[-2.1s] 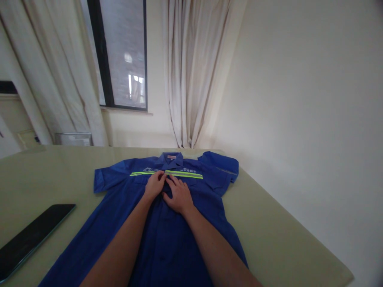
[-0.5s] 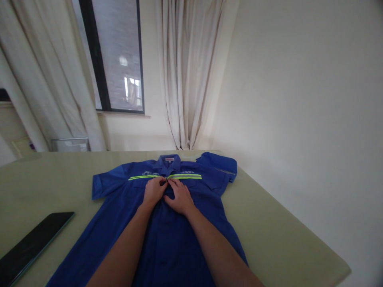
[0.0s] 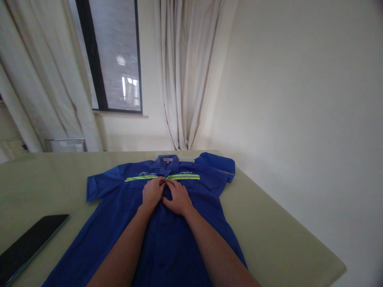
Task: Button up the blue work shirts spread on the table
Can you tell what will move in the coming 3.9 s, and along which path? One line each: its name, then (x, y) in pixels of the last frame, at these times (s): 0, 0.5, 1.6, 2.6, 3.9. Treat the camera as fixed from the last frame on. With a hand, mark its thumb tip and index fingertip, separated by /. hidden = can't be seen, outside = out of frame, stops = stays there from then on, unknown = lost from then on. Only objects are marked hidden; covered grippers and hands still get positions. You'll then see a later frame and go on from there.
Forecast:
blue work shirt with thin reflective stripe: (163, 219) (165, 218) (170, 244) hidden (107, 198)
blue work shirt with wide reflective stripe: (217, 164) (217, 164) (217, 164) (217, 164) (172, 218)
left hand: (164, 182)/(165, 182) (165, 182)/(166, 182) (145, 222)/(159, 212) unknown
right hand: (162, 198)/(164, 181) (163, 197)/(167, 177) (199, 179)/(197, 176) (217, 187)/(217, 179) (203, 189)/(198, 192)

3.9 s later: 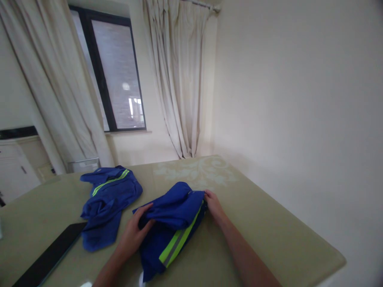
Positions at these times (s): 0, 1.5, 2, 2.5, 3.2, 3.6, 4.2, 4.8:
blue work shirt with wide reflective stripe: (172, 222) (160, 226) (198, 229) (190, 225) (176, 234) (173, 228) (176, 228) (175, 232)
left hand: (153, 217)/(153, 205) (128, 217)/(132, 206) (179, 249)/(183, 240) (170, 233)/(171, 217) (134, 224)/(141, 217) (125, 201)/(121, 198) (141, 218)/(148, 214) outside/(158, 256)
right hand: (201, 193)/(197, 197) (190, 203)/(189, 193) (206, 203)/(206, 194) (210, 223)/(198, 203) (218, 215)/(213, 193) (220, 184)/(220, 180) (201, 203)/(199, 184) (220, 239)/(211, 234)

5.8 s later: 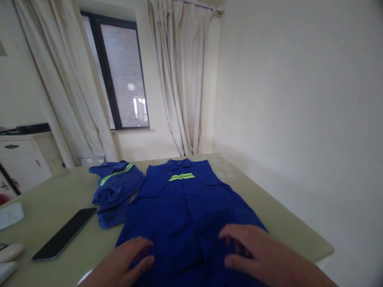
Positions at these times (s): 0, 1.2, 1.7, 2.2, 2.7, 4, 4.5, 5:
blue work shirt with wide reflective stripe: (187, 215) (185, 209) (185, 208) (187, 208) (187, 208) (189, 212) (181, 200) (182, 199)
left hand: (154, 245)/(158, 235) (135, 187)/(130, 183) (151, 191)/(150, 181) (174, 203)/(178, 199) (204, 257)/(202, 250) (189, 214)/(184, 199) (177, 195)/(176, 187) (188, 213)/(187, 213)
right hand: (227, 258)/(219, 238) (202, 187)/(205, 182) (215, 177)/(221, 173) (209, 181)/(208, 179) (203, 184)/(207, 177) (189, 193)/(192, 185) (180, 209)/(181, 201) (189, 204)/(182, 196)

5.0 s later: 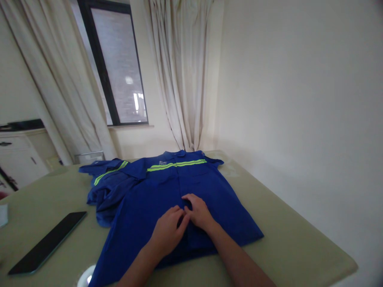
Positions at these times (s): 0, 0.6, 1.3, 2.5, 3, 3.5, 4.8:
left hand: (186, 218)/(185, 218) (178, 207)/(176, 216) (175, 208)/(178, 206) (175, 211)/(177, 214) (180, 219)/(183, 212) (177, 214)/(183, 213) (174, 218)/(184, 214)
right hand: (187, 207)/(181, 198) (173, 225)/(173, 203) (179, 215)/(175, 201) (180, 211)/(180, 213) (192, 193)/(194, 190) (179, 212)/(182, 202) (191, 207)/(186, 209)

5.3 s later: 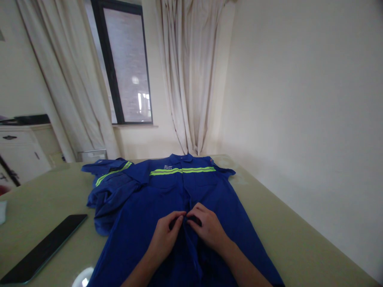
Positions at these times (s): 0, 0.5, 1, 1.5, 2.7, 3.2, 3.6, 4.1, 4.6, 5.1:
blue work shirt with wide reflective stripe: (184, 213) (185, 214) (184, 218) (185, 220) (186, 217) (184, 218) (184, 218) (184, 219) (184, 223) (183, 222)
left hand: (183, 217)/(188, 213) (185, 218)/(190, 214) (190, 234)/(191, 214) (189, 230)/(191, 238) (182, 203)/(184, 207) (181, 205)/(183, 205) (180, 208)/(186, 205) (192, 238)/(188, 215) (182, 228)/(186, 223) (179, 215)/(183, 216)
right hand: (189, 221)/(186, 219) (190, 220)/(190, 221) (201, 211)/(192, 208) (192, 208)/(192, 207) (188, 204)/(187, 207) (187, 209)/(184, 210) (188, 205)/(189, 208) (192, 203)/(188, 201) (185, 212)/(184, 210) (187, 206)/(186, 209)

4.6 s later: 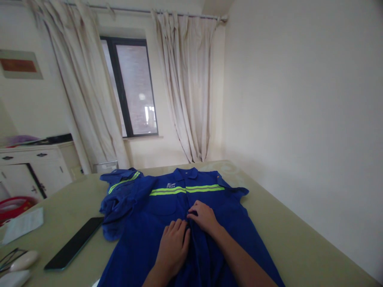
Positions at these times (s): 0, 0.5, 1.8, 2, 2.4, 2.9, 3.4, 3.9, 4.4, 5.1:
left hand: (185, 227)/(189, 224) (182, 216)/(186, 218) (187, 226)/(193, 219) (184, 204)/(186, 208) (188, 199)/(189, 204) (188, 199)/(189, 203) (185, 196)/(187, 200) (185, 196)/(188, 201) (194, 211)/(195, 202) (186, 194)/(189, 194)
right hand: (188, 214)/(187, 212) (190, 209)/(189, 211) (190, 206)/(188, 199) (190, 204)/(188, 204) (191, 204)/(190, 206) (190, 200)/(194, 205) (190, 204)/(188, 204) (190, 202)/(191, 204) (196, 195)/(193, 197) (191, 194)/(188, 192)

